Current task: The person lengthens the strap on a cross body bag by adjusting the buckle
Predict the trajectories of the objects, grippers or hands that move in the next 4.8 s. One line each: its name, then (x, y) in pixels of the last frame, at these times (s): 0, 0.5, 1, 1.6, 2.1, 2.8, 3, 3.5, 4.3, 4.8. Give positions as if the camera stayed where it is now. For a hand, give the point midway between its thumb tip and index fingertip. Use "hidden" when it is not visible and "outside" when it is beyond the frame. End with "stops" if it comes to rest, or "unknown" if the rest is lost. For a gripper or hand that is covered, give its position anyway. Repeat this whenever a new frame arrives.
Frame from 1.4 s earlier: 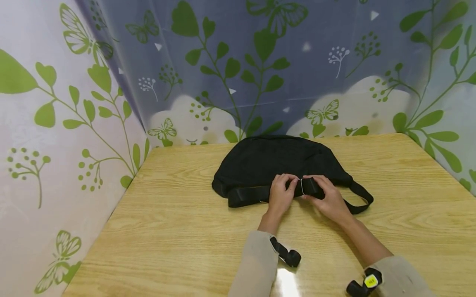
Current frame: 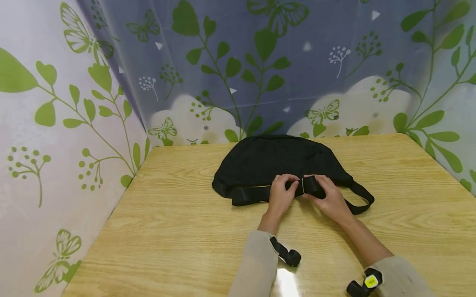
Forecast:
left hand: (295, 179) (294, 178) (298, 187) (303, 189) (298, 184) (301, 188) (301, 188) (299, 187) stops
right hand: (302, 186) (304, 184) (305, 184) (307, 185) (311, 184) (305, 183) (307, 184) (308, 185) (320, 184) (303, 183)

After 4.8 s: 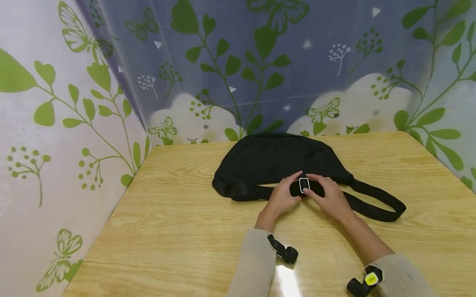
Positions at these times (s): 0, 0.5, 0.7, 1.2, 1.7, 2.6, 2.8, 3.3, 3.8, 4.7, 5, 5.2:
right hand: (303, 181) (302, 185) (302, 182) (300, 185) (301, 182) (300, 183) (299, 185) (301, 182) (302, 183) (307, 183) (309, 182) (313, 181)

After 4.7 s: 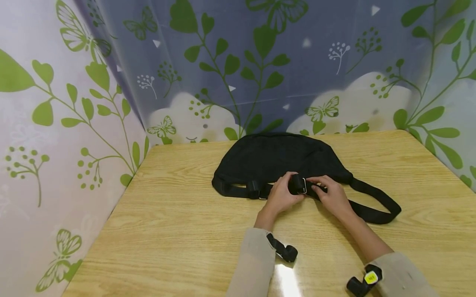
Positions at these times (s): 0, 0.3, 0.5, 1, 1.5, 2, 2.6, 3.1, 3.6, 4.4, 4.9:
left hand: (298, 183) (296, 182) (295, 180) (300, 186) (296, 182) (300, 183) (302, 186) (300, 184) (301, 184) (261, 186) (265, 189)
right hand: (306, 182) (308, 181) (313, 180) (304, 182) (312, 182) (306, 181) (306, 182) (315, 179) (317, 180) (301, 183) (310, 186)

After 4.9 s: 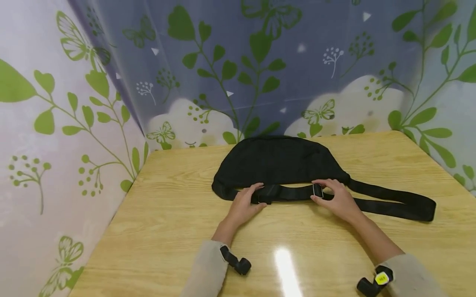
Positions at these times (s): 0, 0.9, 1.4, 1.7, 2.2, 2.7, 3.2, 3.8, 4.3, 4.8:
black crossbody bag with adjustable strap: (278, 163) (278, 163) (279, 163) (278, 163) (277, 164) (279, 164) (279, 164) (280, 163) (289, 162) (288, 162)
left hand: (264, 191) (249, 208) (248, 208) (282, 213) (322, 226) (307, 273) (289, 240) (224, 186) (239, 183) (304, 275)
right hand: (308, 188) (311, 203) (310, 210) (318, 187) (325, 175) (325, 175) (326, 174) (339, 174) (348, 175) (348, 175)

